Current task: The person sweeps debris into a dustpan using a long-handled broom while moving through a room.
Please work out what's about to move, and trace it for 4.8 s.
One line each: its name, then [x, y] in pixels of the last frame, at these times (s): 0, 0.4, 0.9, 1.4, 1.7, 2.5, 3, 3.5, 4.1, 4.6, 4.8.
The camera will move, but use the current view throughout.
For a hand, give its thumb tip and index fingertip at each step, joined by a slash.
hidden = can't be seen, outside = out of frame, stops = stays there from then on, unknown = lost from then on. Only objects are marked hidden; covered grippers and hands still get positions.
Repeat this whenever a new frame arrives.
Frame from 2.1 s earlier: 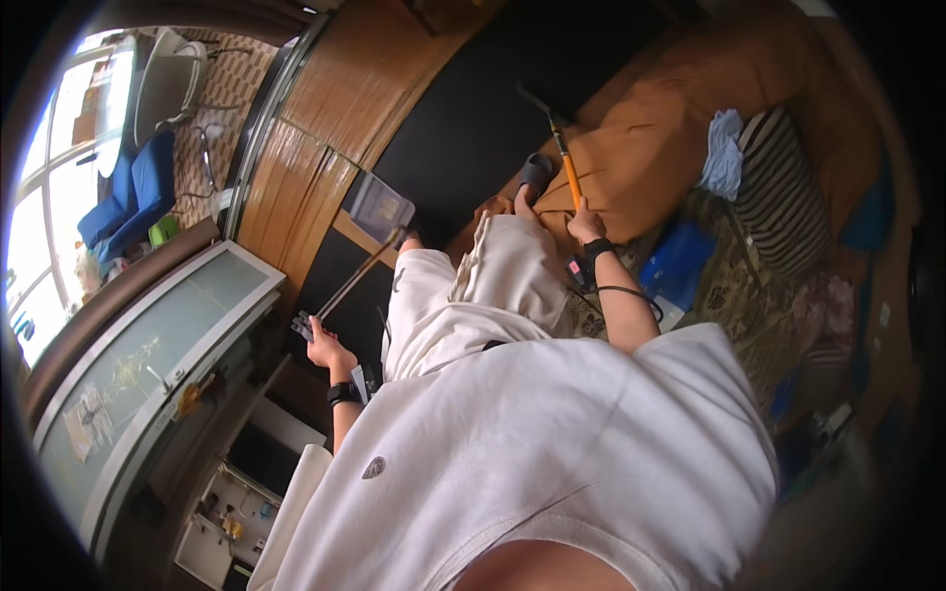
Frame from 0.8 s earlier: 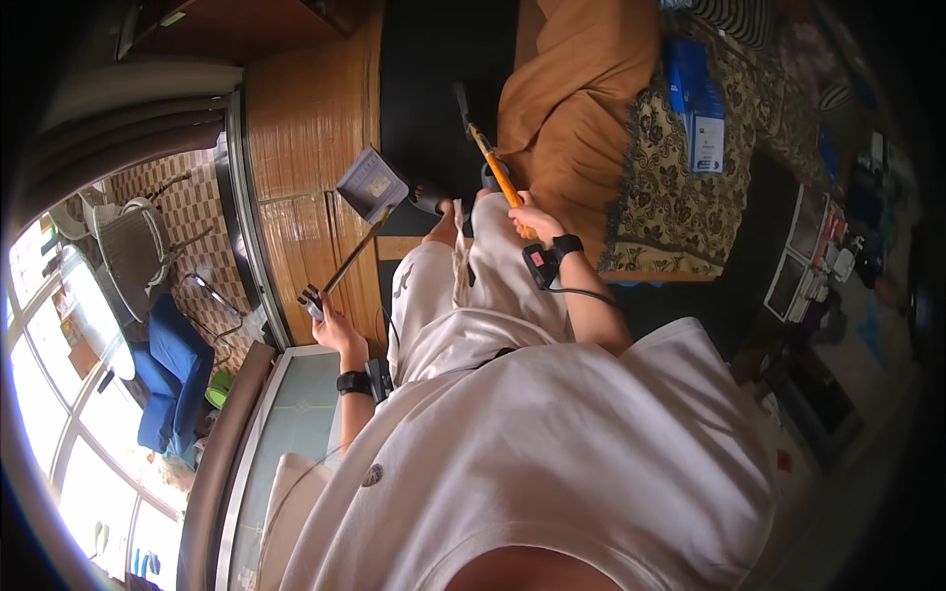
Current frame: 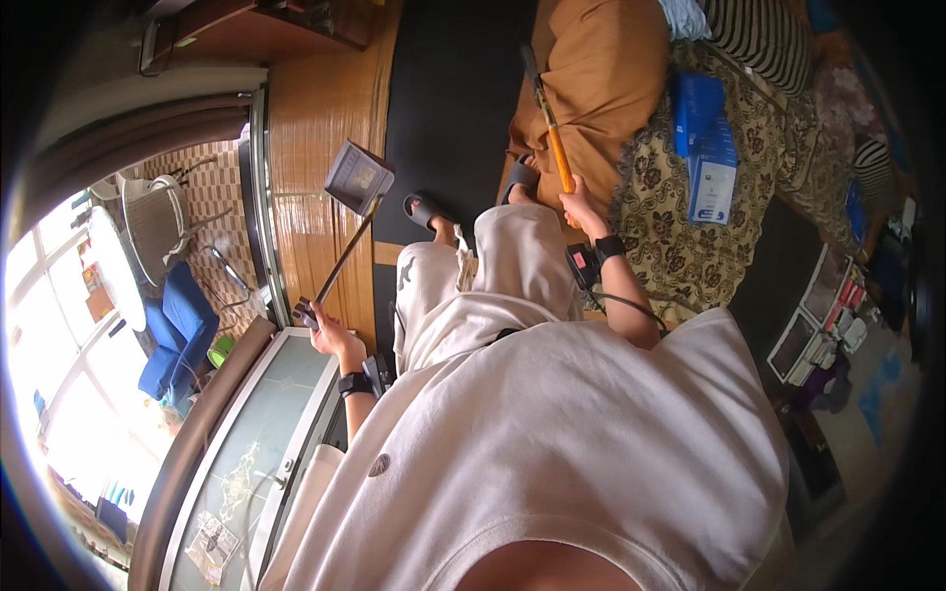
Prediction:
broom with orange handle: [551, 127] [532, 103] [481, 176] [457, 202] [486, 187] [495, 183] [466, 198] [474, 185] [522, 88] [512, 103] [502, 158]
gray long-handled dustpan: [359, 180] [365, 173] [326, 132] [339, 141] [343, 146] [349, 148] [343, 141] [335, 140] [351, 148] [395, 252] [422, 298]
left hand: [312, 302]/[323, 314] [303, 295]/[316, 308] [263, 223]/[264, 240] [278, 197]/[274, 209] [284, 183]/[278, 199] [299, 172]/[291, 184] [294, 162]/[287, 175] [296, 162]/[292, 173] [314, 236]/[309, 246] [408, 376]/[415, 378] [441, 388]/[449, 390]
right hand: [562, 194]/[568, 175] [541, 158]/[547, 142] [473, 253]/[488, 232] [448, 282]/[463, 266] [469, 251]/[485, 238] [494, 241]/[508, 228] [456, 268]/[474, 247] [479, 263]/[492, 247] [553, 142]/[558, 127] [551, 154]/[546, 131] [555, 212]/[548, 189]

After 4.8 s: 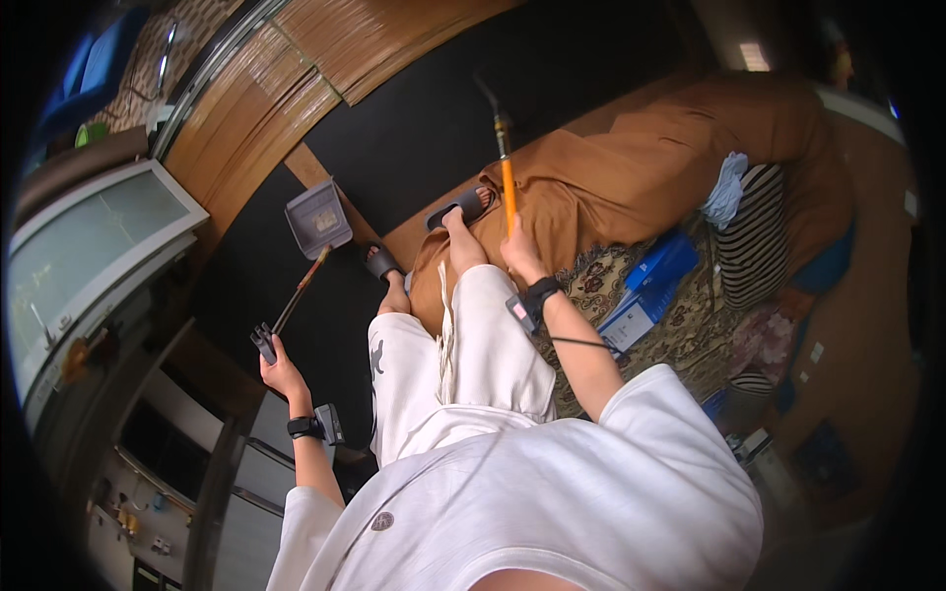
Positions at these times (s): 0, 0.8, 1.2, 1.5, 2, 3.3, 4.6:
broom with orange handle: [504, 158] [481, 82] [482, 110] [512, 144] [362, 85] [312, 205] [368, 232]
gray long-handled dustpan: [318, 220] [294, 262] [301, 253] [299, 254] [295, 258] [285, 255] [274, 266]
right hand: [508, 240]/[516, 216] [530, 148]/[532, 118] [563, 175]/[544, 145] [611, 204]/[592, 174] [438, 120]/[427, 96] [348, 254]/[354, 238] [427, 266]/[431, 256]

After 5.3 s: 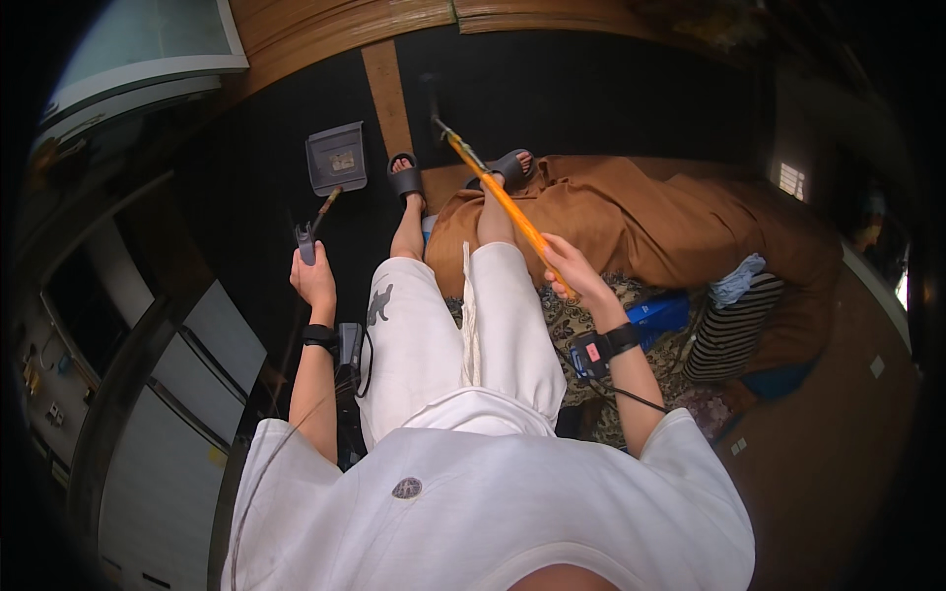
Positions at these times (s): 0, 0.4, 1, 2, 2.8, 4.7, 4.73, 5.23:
broom with orange handle: [486, 179] [481, 181] [527, 177] [544, 196] [578, 187] [632, 173] [633, 172] [552, 163]
gray long-handled dustpan: [337, 160] [339, 163] [343, 161] [350, 160] [349, 166] [520, 100] [521, 101] [512, 102]
left hand: [316, 241]/[313, 253] [311, 239]/[308, 251] [312, 241]/[309, 251] [310, 240]/[307, 253] [307, 239]/[303, 250] [476, 113]/[459, 101] stops
right hand: [545, 249]/[540, 240] [540, 237]/[536, 232] [572, 257]/[568, 250] [592, 279]/[593, 264] [635, 248]/[635, 235] [626, 251]/[637, 232] [621, 250]/[632, 232] [580, 250]/[579, 233]

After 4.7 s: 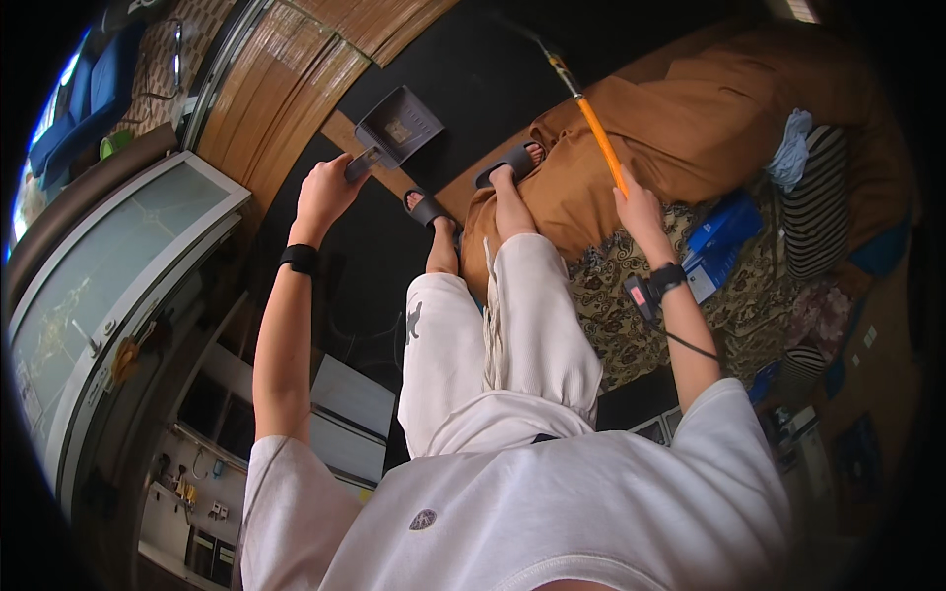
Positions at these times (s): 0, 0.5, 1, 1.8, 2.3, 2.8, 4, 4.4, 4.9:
broom with orange handle: [579, 100] [482, 151] [508, 108] [580, 116] [497, 167] [482, 142] [453, 109] [371, 106] [442, 132]
gray long-handled dustpan: [401, 127] [396, 133] [388, 136] [386, 141] [377, 144] [372, 146] [357, 158] [337, 221] [336, 259]
left hand: [367, 170]/[352, 168] [373, 167]/[357, 164] [378, 166]/[361, 164] [347, 198]/[333, 193] [367, 216]/[353, 214] [364, 205]/[349, 205] [325, 282]/[310, 288] [335, 344]/[335, 360] [339, 357]/[343, 365]
right hand: [614, 190]/[619, 164] [556, 219]/[555, 199] [548, 191]/[553, 165] [614, 205]/[623, 180] [519, 255]/[528, 226] [555, 233]/[556, 207] [515, 176]/[511, 147] [450, 140]/[434, 119] [549, 141]/[510, 126]

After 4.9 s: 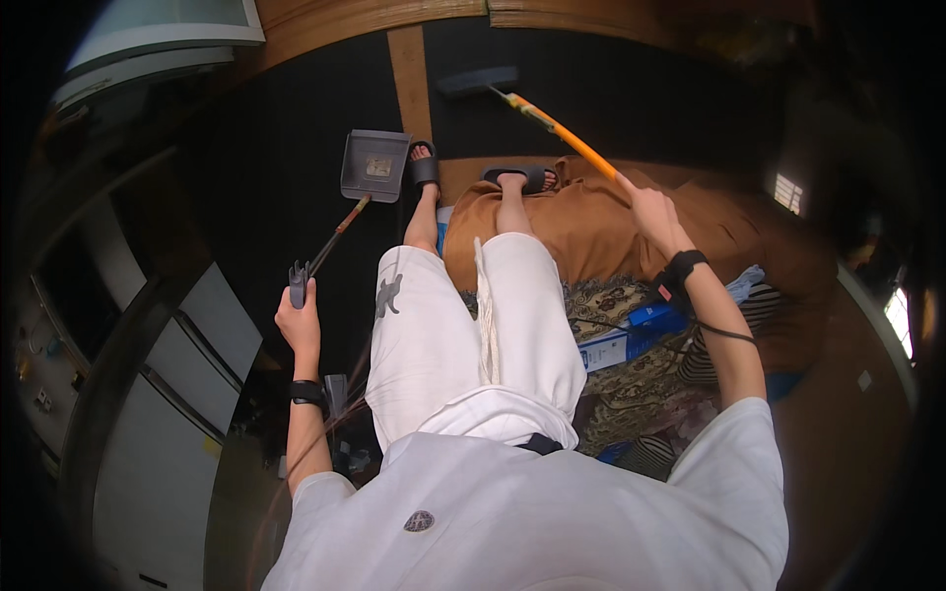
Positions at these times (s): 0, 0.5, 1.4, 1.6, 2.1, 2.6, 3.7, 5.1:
broom with orange handle: [559, 130] [518, 157] [573, 190] [569, 222] [618, 195] [598, 257] [516, 260] [476, 255]
gray long-handled dustpan: [374, 165] [360, 165] [384, 150] [401, 178] [464, 263] [478, 235] [488, 233] [467, 226]
left hand: [311, 280]/[305, 292] [309, 272]/[303, 287] [326, 278]/[320, 297] [332, 311]/[324, 321] [390, 338]/[372, 338] [411, 302]/[390, 297] [435, 291]/[419, 280] [434, 282]/[422, 273]
right hand: [639, 200]/[617, 169] [586, 260]/[585, 228] [613, 267]/[610, 254] [617, 306]/[612, 287] [631, 272]/[638, 248] [634, 327]/[635, 305] [531, 335]/[540, 312] [469, 338]/[480, 315]

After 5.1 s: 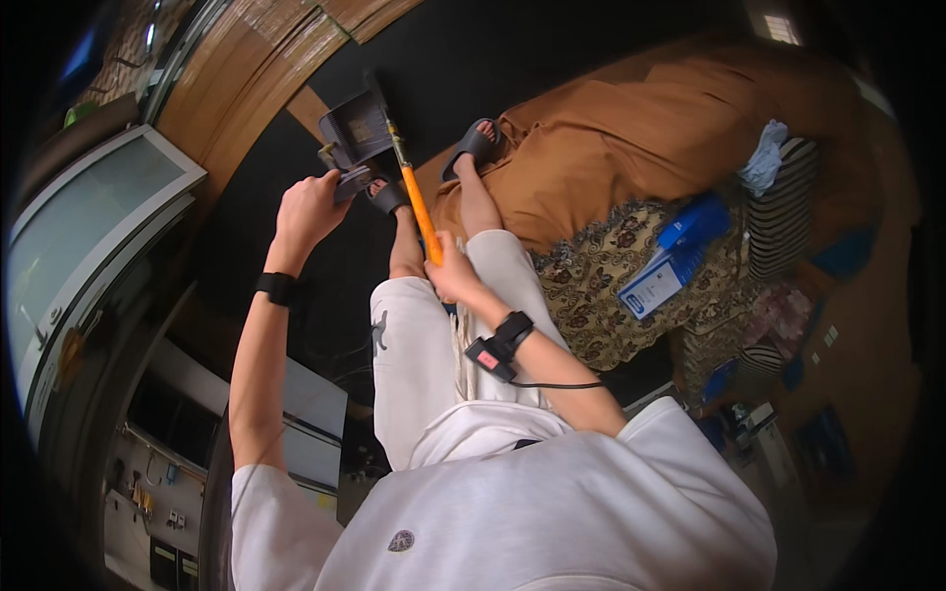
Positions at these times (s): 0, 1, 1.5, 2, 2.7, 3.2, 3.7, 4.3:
broom with orange handle: [406, 168] [470, 123] [398, 153] [553, 118] [365, 213] [521, 215] [504, 185] [680, 28]
gray long-handled dustpan: [359, 129] [318, 155] [308, 162] [306, 174] [308, 185] [306, 193] [292, 242] [358, 97]
left hand: [349, 193]/[335, 187] [318, 230]/[307, 226] [325, 213]/[317, 208] [333, 258]/[329, 246] [352, 227]/[347, 224] [282, 287]/[281, 279] [282, 299]/[283, 301] [296, 229]/[294, 242]
right hand: [432, 260]/[440, 235] [493, 225]/[501, 188] [492, 212]/[489, 194] [564, 198]/[574, 172] [424, 271]/[426, 257] [505, 284]/[523, 263] [519, 246]/[530, 232] [697, 101]/[705, 95]

